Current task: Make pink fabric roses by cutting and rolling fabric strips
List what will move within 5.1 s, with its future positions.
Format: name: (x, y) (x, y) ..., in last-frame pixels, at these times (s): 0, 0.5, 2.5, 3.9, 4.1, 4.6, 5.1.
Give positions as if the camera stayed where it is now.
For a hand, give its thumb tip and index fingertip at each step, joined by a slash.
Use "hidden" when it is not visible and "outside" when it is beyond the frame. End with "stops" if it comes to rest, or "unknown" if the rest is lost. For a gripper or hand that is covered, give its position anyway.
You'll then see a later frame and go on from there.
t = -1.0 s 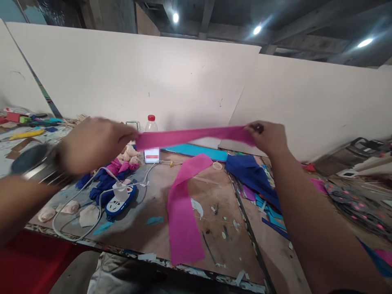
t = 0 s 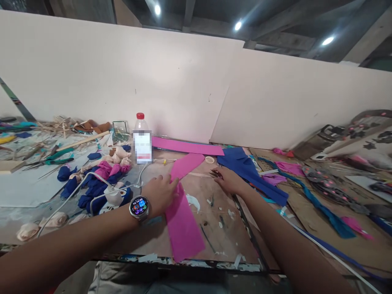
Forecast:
pink fabric strip: (176, 200) (170, 200) (145, 182) (140, 181) stops
left hand: (175, 192)/(175, 183) (168, 186)/(174, 187) (96, 145)/(103, 142) (190, 215)/(186, 202) (190, 215)/(188, 201) (190, 222)/(189, 203) (190, 221)/(193, 202)
right hand: (215, 178)/(211, 170) (217, 178)/(217, 171) (200, 195)/(190, 197) (196, 190)/(194, 185) (197, 191)/(196, 188) (196, 190)/(199, 192) (195, 189)/(195, 190)

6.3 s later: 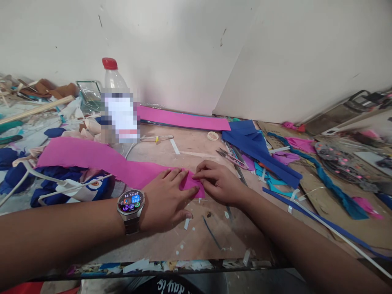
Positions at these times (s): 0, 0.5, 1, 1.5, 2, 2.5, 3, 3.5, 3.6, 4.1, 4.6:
left hand: (194, 215)/(199, 187) (194, 216)/(199, 187) (195, 217)/(198, 186) (195, 219)/(196, 187) (197, 222)/(198, 182) (196, 220)/(197, 186) (197, 218)/(194, 179) (196, 216)/(193, 184) stops
right hand: (201, 180)/(191, 180) (199, 182)/(187, 176) (201, 179)/(189, 174) (206, 182)/(191, 183) (207, 182)/(191, 176) (208, 182)/(190, 175) (206, 182)/(189, 172) (206, 183)/(189, 172) (206, 183)/(189, 172) (209, 178)/(194, 178) (211, 176)/(199, 183)

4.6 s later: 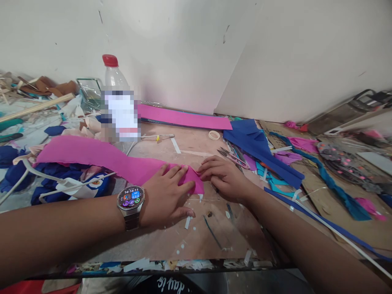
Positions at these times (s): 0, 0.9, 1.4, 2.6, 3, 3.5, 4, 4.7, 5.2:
right hand: (212, 176)/(200, 182) (209, 180)/(192, 182) (209, 181)/(191, 181) (209, 181)/(190, 171) (209, 181)/(190, 170) (210, 182)/(189, 170) (210, 181)/(190, 171) (210, 178)/(192, 168) (211, 178)/(192, 167)

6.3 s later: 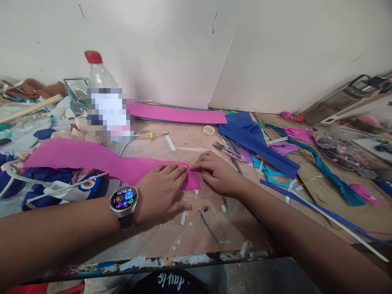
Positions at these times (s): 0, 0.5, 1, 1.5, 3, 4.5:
right hand: (203, 171)/(189, 172) (202, 171)/(185, 166) (201, 169)/(185, 166) (206, 172)/(199, 182) (203, 175)/(183, 172) (209, 180)/(183, 172)

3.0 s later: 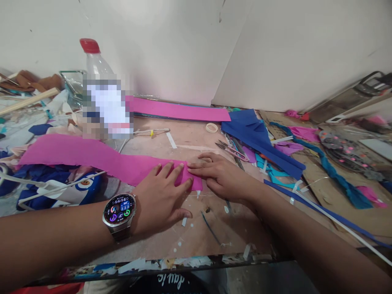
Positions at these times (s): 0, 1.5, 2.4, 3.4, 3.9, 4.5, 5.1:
left hand: (194, 215)/(192, 179) (192, 215)/(191, 178) (192, 214)/(191, 178) (193, 212)/(191, 178) (195, 201)/(189, 174) (196, 200)/(190, 174) (195, 204)/(194, 170)
right hand: (206, 175)/(184, 172) (212, 180)/(185, 171) (210, 180)/(185, 169) (210, 177)/(186, 170) (211, 175)/(187, 163) (213, 176)/(189, 166) (214, 176)/(189, 167)

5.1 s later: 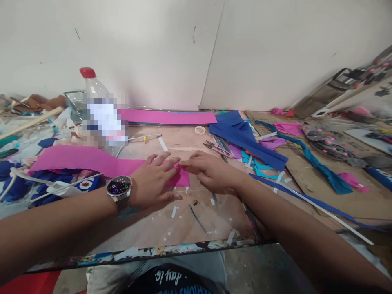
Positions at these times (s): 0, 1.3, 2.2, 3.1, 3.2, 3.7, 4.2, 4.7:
left hand: (182, 197)/(183, 168) (183, 201)/(179, 173) (184, 196)/(178, 168) (179, 192)/(175, 166) (176, 191)/(171, 171) (176, 191)/(172, 176) stops
right hand: (199, 172)/(176, 165) (187, 168)/(179, 164) (185, 173)/(177, 170) (186, 175)/(174, 170) (186, 175)/(174, 170) (189, 170)/(174, 170) stops

